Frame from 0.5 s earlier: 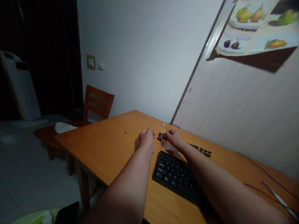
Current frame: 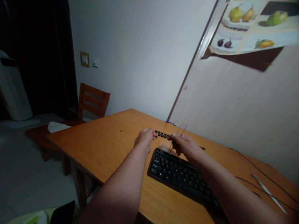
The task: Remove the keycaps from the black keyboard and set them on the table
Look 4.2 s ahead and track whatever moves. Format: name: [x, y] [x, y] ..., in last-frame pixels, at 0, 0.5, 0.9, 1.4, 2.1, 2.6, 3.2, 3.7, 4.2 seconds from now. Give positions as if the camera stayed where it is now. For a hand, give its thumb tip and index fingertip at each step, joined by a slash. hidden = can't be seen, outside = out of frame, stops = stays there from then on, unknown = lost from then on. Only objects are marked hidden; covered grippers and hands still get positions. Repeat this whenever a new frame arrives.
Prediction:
wire keycap puller: [176, 138] [172, 151] [168, 151] [175, 149] [186, 144] [186, 143] [177, 139] [172, 141] [171, 142]
black keycap: hidden hidden hidden hidden [173, 143] [170, 152] [170, 152] [168, 150] [166, 149]
right hand: [173, 133]/[168, 139] [168, 155]/[164, 153] [164, 155]/[164, 160] [165, 148]/[167, 153] [180, 139]/[180, 143] [181, 139]/[178, 140] [174, 142]/[176, 145] [166, 150]/[171, 151] [168, 151]/[169, 148]

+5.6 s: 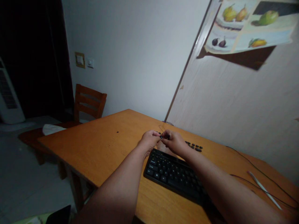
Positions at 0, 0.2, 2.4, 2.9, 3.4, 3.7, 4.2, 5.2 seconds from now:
wire keycap puller: [166, 135] [166, 135] [175, 131] [178, 144] [171, 153] [166, 154] [171, 152] [187, 144]
right hand: [162, 140]/[162, 138] [163, 140]/[162, 138] [171, 130]/[168, 136] [172, 146]/[169, 147] [167, 156]/[163, 158] [162, 158]/[162, 162] [162, 153]/[165, 158] [178, 141]/[177, 148]

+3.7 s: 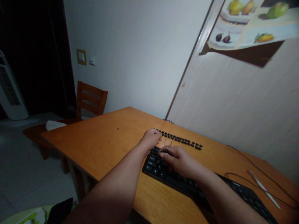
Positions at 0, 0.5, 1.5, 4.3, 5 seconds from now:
wire keycap puller: [165, 151] [170, 149] [186, 142] [182, 137] [175, 152]
black keycap: hidden hidden [171, 144] [160, 137] [160, 137]
left hand: [161, 137]/[161, 138] [163, 138]/[164, 138] [169, 144]/[172, 142] [156, 131]/[156, 133] [162, 137]/[162, 137]
right hand: [161, 155]/[161, 159] [161, 150]/[164, 155] [177, 138]/[176, 145] [171, 138]/[174, 140] [168, 156]/[167, 159]

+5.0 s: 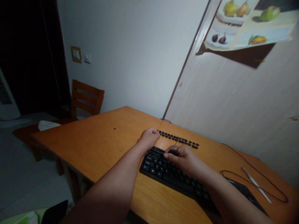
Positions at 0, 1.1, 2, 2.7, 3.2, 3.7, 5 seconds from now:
wire keycap puller: [172, 152] [185, 146] [178, 152] [167, 138] [165, 137] [166, 137] [177, 154]
black keycap: hidden [171, 148] [169, 143] [163, 138] [162, 138] [161, 138] hidden
left hand: [159, 136]/[159, 137] [168, 145]/[170, 143] [170, 147]/[169, 138] [152, 129]/[151, 128] [152, 129]/[152, 128] [152, 129]/[152, 129] [165, 141]/[165, 139]
right hand: [165, 156]/[165, 158] [176, 143]/[176, 149] [172, 148]/[170, 143] [165, 140]/[165, 139] [163, 139]/[163, 138] [164, 136]/[165, 137] [169, 158]/[169, 162]

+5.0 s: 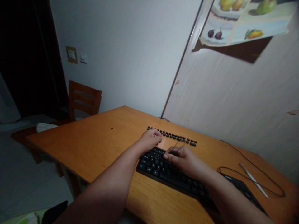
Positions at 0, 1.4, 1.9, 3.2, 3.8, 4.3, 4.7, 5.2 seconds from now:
wire keycap puller: [173, 152] [183, 144] [175, 151] [167, 136] [204, 147] [191, 154] [178, 155] [173, 151]
black keycap: hidden [167, 143] [167, 143] [164, 137] stops
left hand: [162, 139]/[162, 138] [167, 147]/[167, 143] [167, 146]/[167, 140] [153, 130]/[152, 129] [151, 129]/[151, 128] [150, 118]/[148, 118] [155, 118]/[154, 118] [159, 122]/[158, 124]
right hand: [165, 156]/[166, 161] [176, 142]/[172, 137] [170, 148]/[165, 142] [165, 138]/[166, 139] [193, 144]/[194, 148] [181, 155]/[181, 154] [172, 157]/[169, 158] [168, 154]/[167, 157]

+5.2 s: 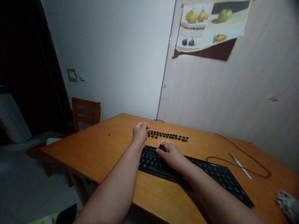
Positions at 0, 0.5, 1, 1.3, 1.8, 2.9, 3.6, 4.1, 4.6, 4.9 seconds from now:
wire keycap puller: [162, 147] [176, 144] [179, 142] [182, 139] [173, 144] [164, 135] [164, 137] [170, 128] stops
black keycap: hidden [166, 149] [169, 143] [166, 141] [165, 139] [161, 137] [162, 139] [159, 133] [159, 131] [159, 130]
left hand: [148, 124]/[148, 125] [160, 134]/[160, 135] [170, 144]/[170, 142] [167, 143]/[166, 139] [165, 138]/[162, 133] [151, 128]/[151, 129] [153, 130]/[153, 132] [158, 134]/[158, 133] [160, 133]/[160, 130] [159, 133]/[159, 130]
right hand: [157, 150]/[158, 153] [167, 142]/[169, 147] [172, 138]/[171, 143] [177, 137]/[174, 133] [169, 141]/[167, 140] [163, 137]/[161, 136] [164, 142]/[164, 142] [163, 133]/[163, 136] [161, 134]/[162, 133] [161, 132]/[161, 129]

